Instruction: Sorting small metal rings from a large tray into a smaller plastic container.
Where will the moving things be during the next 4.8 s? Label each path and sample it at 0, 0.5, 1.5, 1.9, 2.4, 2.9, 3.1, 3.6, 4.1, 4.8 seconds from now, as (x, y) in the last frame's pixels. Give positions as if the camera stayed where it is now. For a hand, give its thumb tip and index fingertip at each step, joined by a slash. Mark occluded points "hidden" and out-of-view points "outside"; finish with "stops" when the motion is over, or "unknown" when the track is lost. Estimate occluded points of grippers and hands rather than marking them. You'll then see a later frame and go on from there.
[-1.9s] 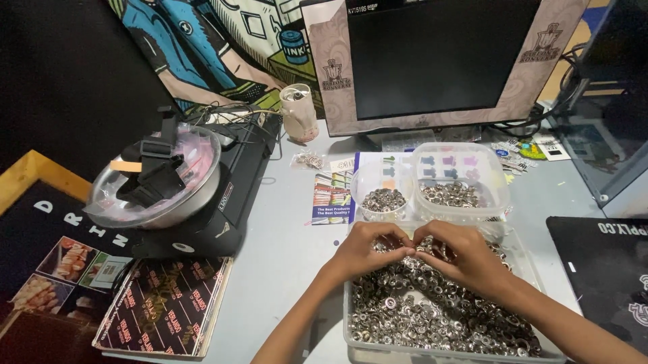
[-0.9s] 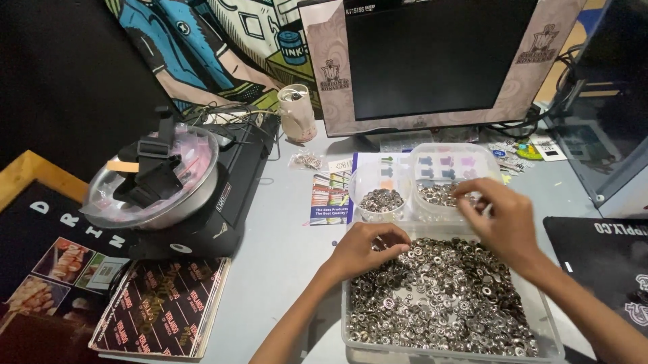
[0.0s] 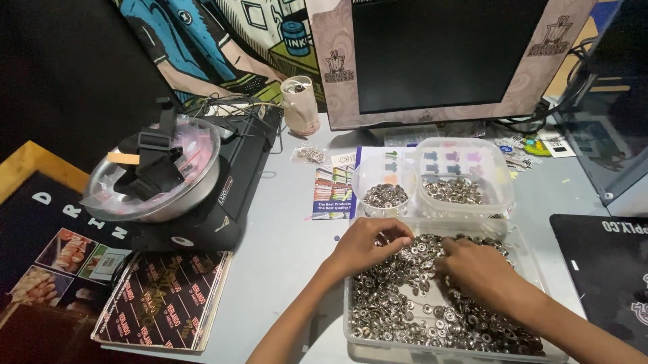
small metal ring: hidden hidden (417, 248) (380, 200) hidden hidden hidden hidden hidden hidden
small metal ring: hidden hidden hidden hidden hidden hidden hidden hidden (418, 249) (384, 196)
left hand: (410, 242)/(413, 238) (410, 242)/(413, 240) (410, 252)/(414, 244) (379, 203)/(377, 201) (385, 213)/(390, 204) (410, 243)/(410, 238) (409, 244)/(409, 240) (409, 246)/(409, 243) (415, 254)/(418, 242) (385, 201)/(381, 194)
right hand: (446, 287)/(446, 287) (428, 302)/(426, 302) (429, 251)/(418, 244) (426, 255)/(417, 245) (427, 305)/(423, 303) (429, 290)/(414, 287) (429, 289)/(431, 295) (431, 288)/(427, 289) (426, 249)/(423, 246) (423, 262)/(416, 257)

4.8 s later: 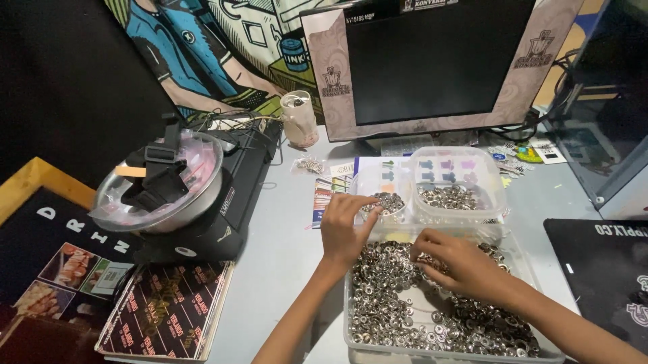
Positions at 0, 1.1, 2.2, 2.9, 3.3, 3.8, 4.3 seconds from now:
small metal ring: hidden hidden (412, 255) (400, 240) (361, 199) hidden hidden
left hand: (381, 209)/(377, 202) (400, 241)/(400, 235) (409, 258)/(411, 242) (396, 241)/(399, 237) (359, 201)/(357, 197) (385, 219)/(384, 207) (407, 248)/(406, 242)
right hand: (419, 267)/(412, 263) (430, 278)/(421, 271) (418, 260)/(414, 254) (420, 261)/(412, 252) (422, 295)/(406, 282) (425, 301)/(406, 284) (428, 302)/(429, 305)

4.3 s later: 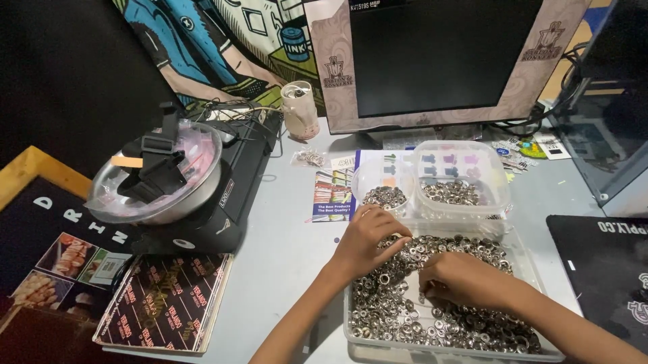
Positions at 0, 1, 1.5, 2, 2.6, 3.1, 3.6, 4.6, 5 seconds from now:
small metal ring: hidden (415, 245) (384, 205) hidden hidden hidden hidden hidden hidden
left hand: (410, 243)/(410, 237) (416, 250)/(415, 241) (384, 208)/(380, 203) (381, 208)/(371, 190) (389, 215)/(389, 206) (390, 216)/(390, 209) (391, 219)/(391, 212) (400, 229)/(401, 225) (410, 248)/(413, 233)
right hand: (429, 298)/(431, 301) (425, 248)/(417, 244) (416, 281)/(401, 266) (420, 328)/(411, 327) (460, 267)/(453, 268) (428, 313)/(429, 320) (420, 315)/(427, 316) (422, 310)/(428, 311) (421, 258)/(417, 252)

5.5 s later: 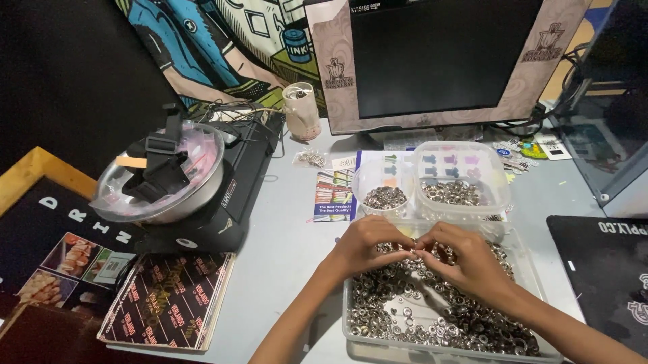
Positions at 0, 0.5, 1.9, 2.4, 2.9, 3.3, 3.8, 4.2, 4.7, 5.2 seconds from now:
small metal ring: (414, 250) (376, 201) hidden hidden hidden hidden hidden hidden hidden hidden
small metal ring: hidden hidden hidden hidden hidden (418, 246) (402, 227) (370, 198) hidden hidden
small metal ring: hidden hidden hidden hidden hidden hidden hidden hidden (418, 273) (416, 247)
left hand: (412, 258)/(413, 249) (379, 205)/(373, 198) (394, 218)/(386, 208) (394, 219)/(387, 209) (398, 223)/(395, 215) (415, 257)/(415, 237) (402, 228)/(400, 224) (372, 201)/(369, 197) (408, 237)/(412, 227) (413, 254)/(413, 244)
right hand: (420, 256)/(413, 248) (417, 277)/(413, 272) (422, 309)/(423, 308) (420, 317)/(424, 312) (425, 308)/(417, 294) (421, 252)/(421, 249) (423, 251)/(421, 249) (429, 297)/(430, 292) (421, 278)/(420, 276) (420, 254)/(416, 249)

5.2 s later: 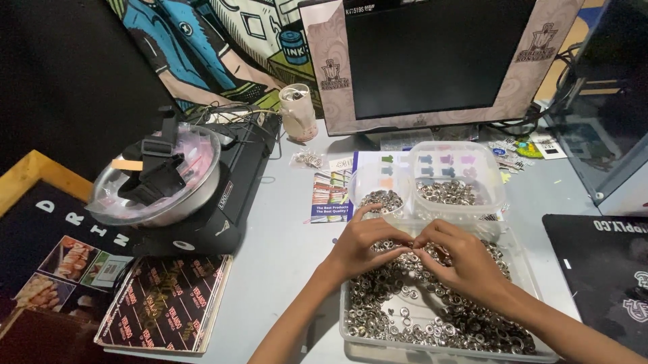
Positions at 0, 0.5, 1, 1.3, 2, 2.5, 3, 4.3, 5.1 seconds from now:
small metal ring: (413, 247) (377, 206) hidden hidden hidden hidden hidden hidden hidden
small metal ring: hidden hidden hidden hidden hidden hidden hidden (409, 251) (401, 234)
left hand: (410, 254)/(410, 244) (377, 209)/(378, 203) (375, 208)/(378, 198) (376, 212)/(380, 203) (389, 224)/(392, 217) (399, 257)/(407, 252) (396, 256)/(406, 252) (407, 256)/(410, 243) (401, 235)/(399, 232)
right hand: (417, 254)/(413, 249) (414, 268)/(410, 266) (421, 300)/(423, 309) (424, 274)/(417, 254) (414, 280)/(410, 278) (417, 295)/(398, 279) (443, 263)/(418, 252) (420, 252)/(415, 250) (421, 254)/(412, 244)

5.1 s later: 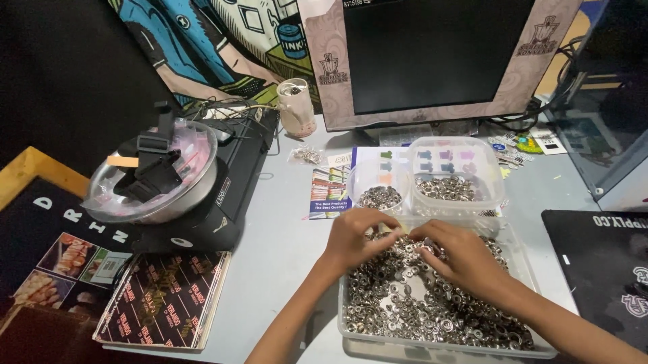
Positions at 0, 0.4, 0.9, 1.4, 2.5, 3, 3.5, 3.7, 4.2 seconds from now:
small metal ring: hidden hidden hidden hidden hidden (413, 246) (400, 233) (376, 202) hidden
left hand: (400, 232)/(398, 228) (375, 204)/(366, 188) (388, 212)/(382, 199) (389, 213)/(384, 203) (399, 231)/(396, 222) (407, 250)/(411, 236) (400, 235)/(403, 231) (377, 203)/(375, 197) (379, 210)/(380, 198)
right hand: (420, 250)/(411, 240) (424, 273)/(416, 260) (422, 283)/(417, 277) (420, 275)/(428, 275) (424, 270)/(424, 264) (419, 252)/(417, 251) (421, 248)/(413, 242) (421, 273)/(414, 268) (419, 284)/(401, 278)

